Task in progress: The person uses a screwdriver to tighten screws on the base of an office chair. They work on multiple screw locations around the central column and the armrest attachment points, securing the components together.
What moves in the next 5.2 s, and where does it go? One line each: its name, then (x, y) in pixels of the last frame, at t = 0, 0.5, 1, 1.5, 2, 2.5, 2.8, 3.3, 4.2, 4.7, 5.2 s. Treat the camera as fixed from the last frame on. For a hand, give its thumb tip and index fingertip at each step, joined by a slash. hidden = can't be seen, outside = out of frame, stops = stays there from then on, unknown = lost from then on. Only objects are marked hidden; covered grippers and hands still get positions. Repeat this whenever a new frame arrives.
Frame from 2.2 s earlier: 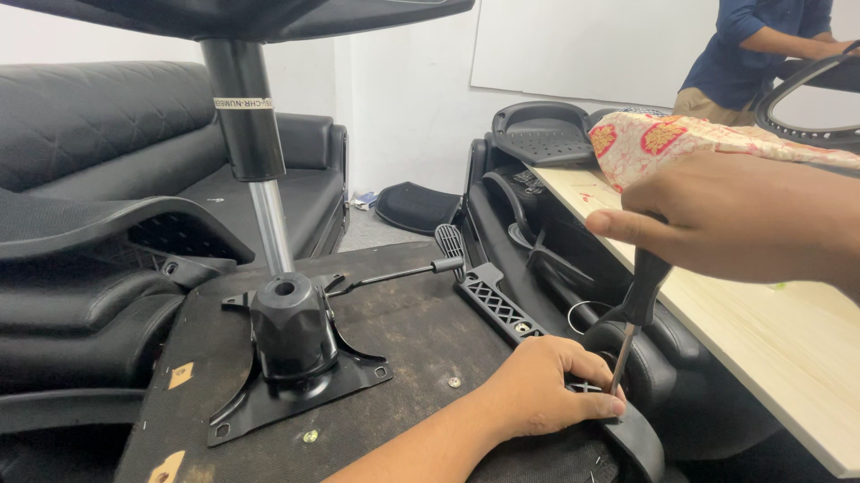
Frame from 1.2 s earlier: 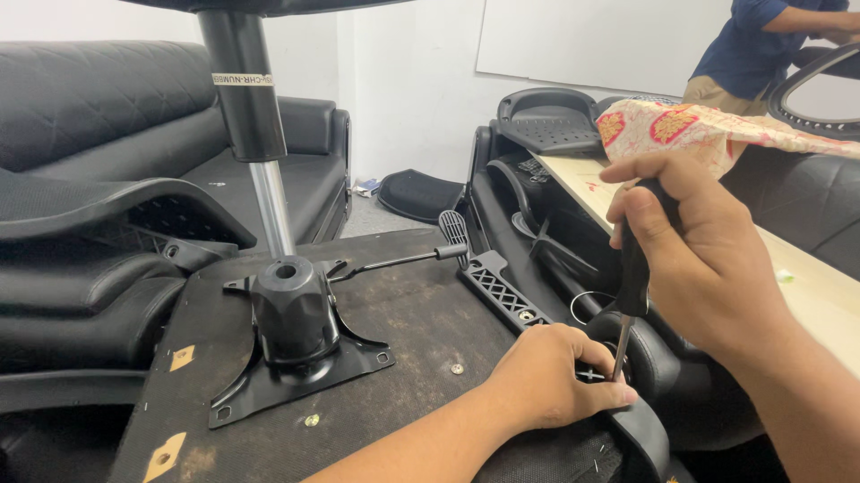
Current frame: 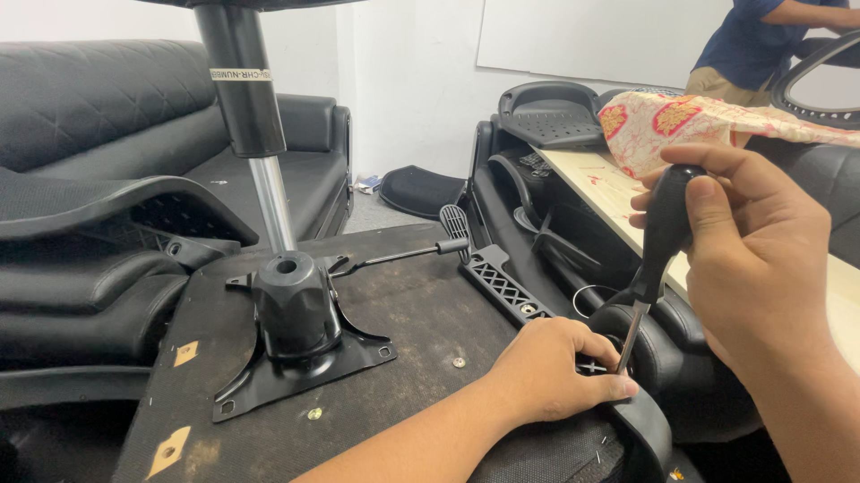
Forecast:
left hand: (632, 395)/(621, 379) (632, 398)/(620, 379) (631, 395)/(619, 377) (646, 424)/(615, 390) (632, 399)/(618, 382) (644, 420)/(615, 389) (637, 407)/(616, 383) (642, 412)/(615, 387) (642, 426)/(615, 389) (642, 423)/(613, 385) (638, 417)/(615, 383)
right hand: (690, 181)/(667, 162) (707, 179)/(685, 163) (700, 181)/(679, 162) (689, 182)/(682, 157) (678, 179)/(673, 153) (686, 171)/(688, 149) (716, 182)/(695, 164) (693, 175)/(674, 152) (706, 180)/(687, 167) (724, 178)/(698, 174) (713, 173)/(707, 166)

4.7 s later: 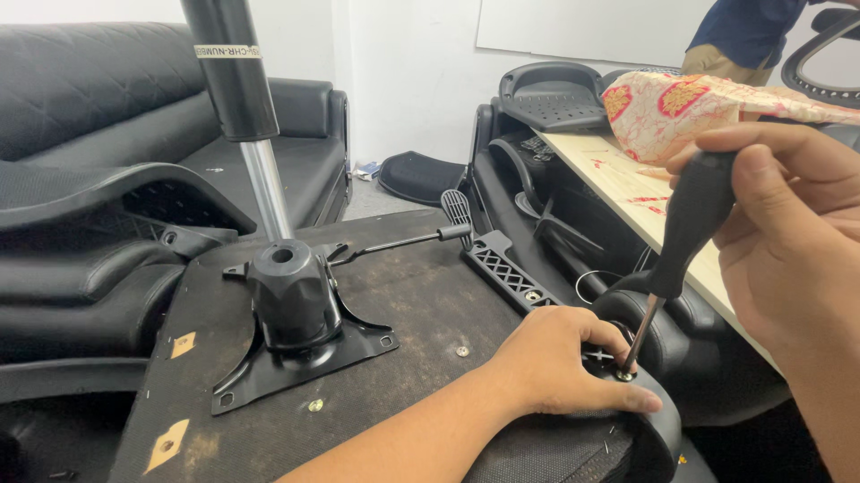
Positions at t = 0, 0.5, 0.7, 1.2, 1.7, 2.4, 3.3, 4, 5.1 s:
left hand: (652, 414)/(620, 374) (647, 407)/(623, 373) (645, 400)/(624, 371) (643, 398)/(623, 374) (652, 409)/(624, 375) (643, 394)/(623, 371) (641, 392)/(629, 375) (638, 394)/(626, 375) (645, 406)/(626, 373)
right hand: (747, 156)/(719, 152) (734, 152)/(727, 145) (783, 147)/(732, 141) (756, 151)/(720, 142) (742, 149)/(710, 132) (711, 166)/(719, 134) (716, 153)/(722, 133) (752, 146)/(726, 136) (745, 151)/(706, 139)

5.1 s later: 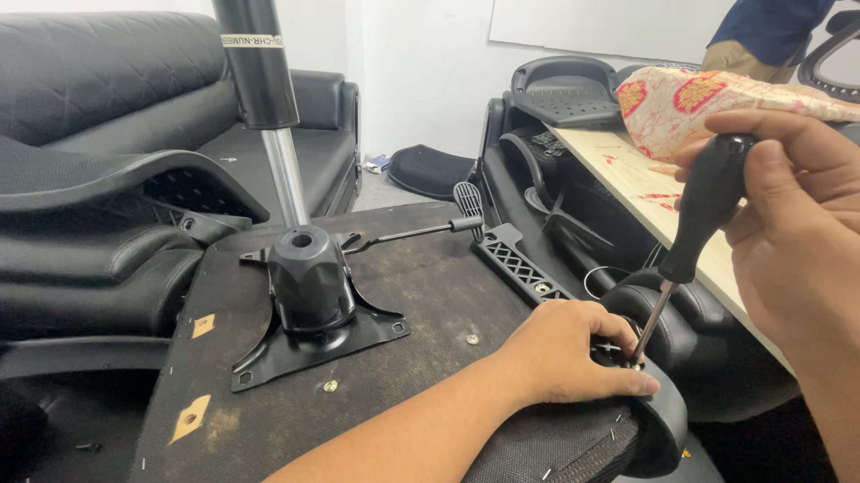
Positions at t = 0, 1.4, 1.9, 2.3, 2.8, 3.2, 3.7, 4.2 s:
right hand: (756, 141)/(717, 130) (748, 142)/(707, 129) (740, 136)/(690, 129) (692, 157)/(695, 116) (726, 146)/(714, 123) (710, 155)/(716, 130) (722, 150)/(716, 132) (748, 150)/(727, 129)

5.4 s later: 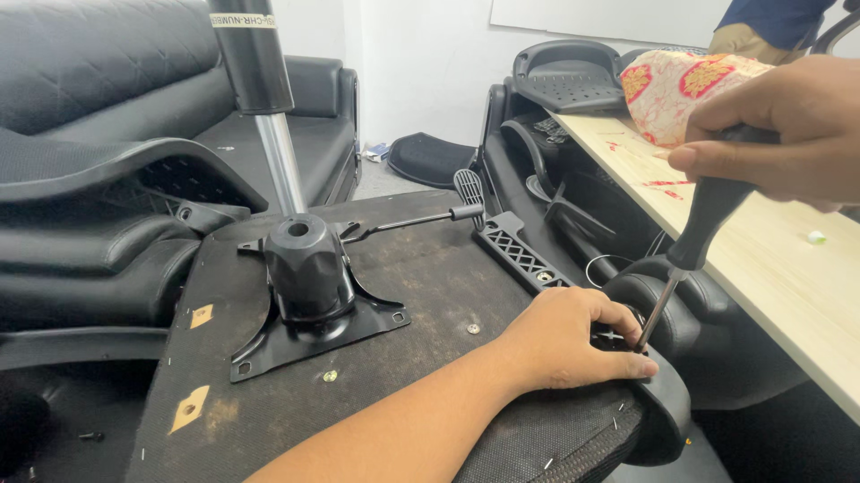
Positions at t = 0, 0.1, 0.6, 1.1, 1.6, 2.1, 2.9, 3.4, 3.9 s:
black-handled screwdriver: (696, 237) (694, 237) (693, 236) (706, 236) (704, 239) (703, 236) (714, 234) (711, 234) (705, 234)
left hand: (649, 376)/(630, 351) (647, 376)/(631, 352) (646, 376)/(629, 353) (653, 401)/(632, 356) (662, 398)/(634, 353) (655, 382)/(635, 350) (654, 374)/(635, 351) stops
right hand: (681, 166)/(706, 178) (665, 169)/(691, 171) (719, 173)/(704, 175) (735, 180)/(713, 180) (694, 166)/(700, 172) (721, 198)/(690, 189) (705, 169)/(715, 171) (723, 172)/(720, 169) (724, 186)/(719, 169)

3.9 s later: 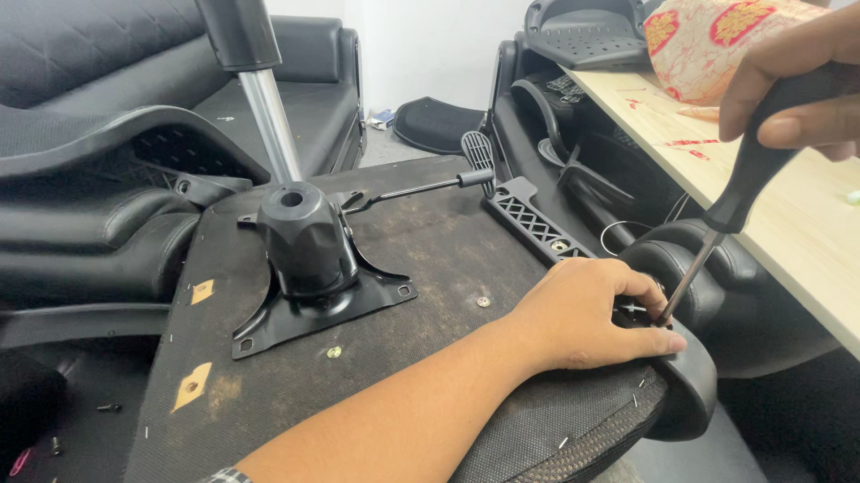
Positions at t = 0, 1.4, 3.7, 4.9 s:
left hand: (678, 351)/(656, 323) (696, 395)/(650, 329) (662, 342)/(657, 319) (683, 384)/(651, 326)

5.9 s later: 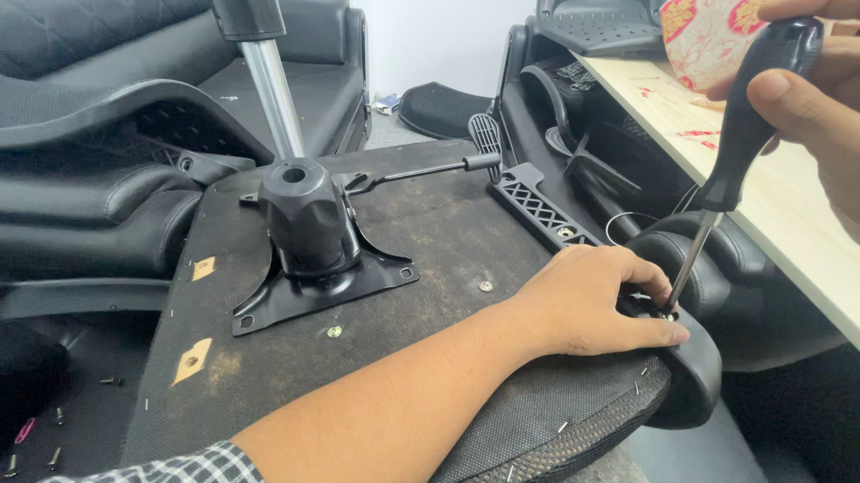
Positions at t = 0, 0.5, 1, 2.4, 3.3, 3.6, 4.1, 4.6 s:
black-handled screwdriver: (727, 174) (725, 172) (705, 171) (724, 159) (712, 164) (715, 162) (722, 157) (705, 166)
left hand: (682, 342)/(662, 314) (683, 339)/(662, 312) (701, 329)/(657, 310) (691, 319)/(679, 303) (694, 334)/(678, 309) (697, 338)/(679, 312) (695, 333)/(679, 310) (706, 328)/(676, 308)
right hand: (748, 96)/(730, 87) (762, 86)/(718, 90) (715, 77)/(722, 13) (731, 40)/(739, 2) (729, 37)/(713, 9) (759, 32)/(730, 12) (776, 12)/outside (670, 93)/(687, 20)

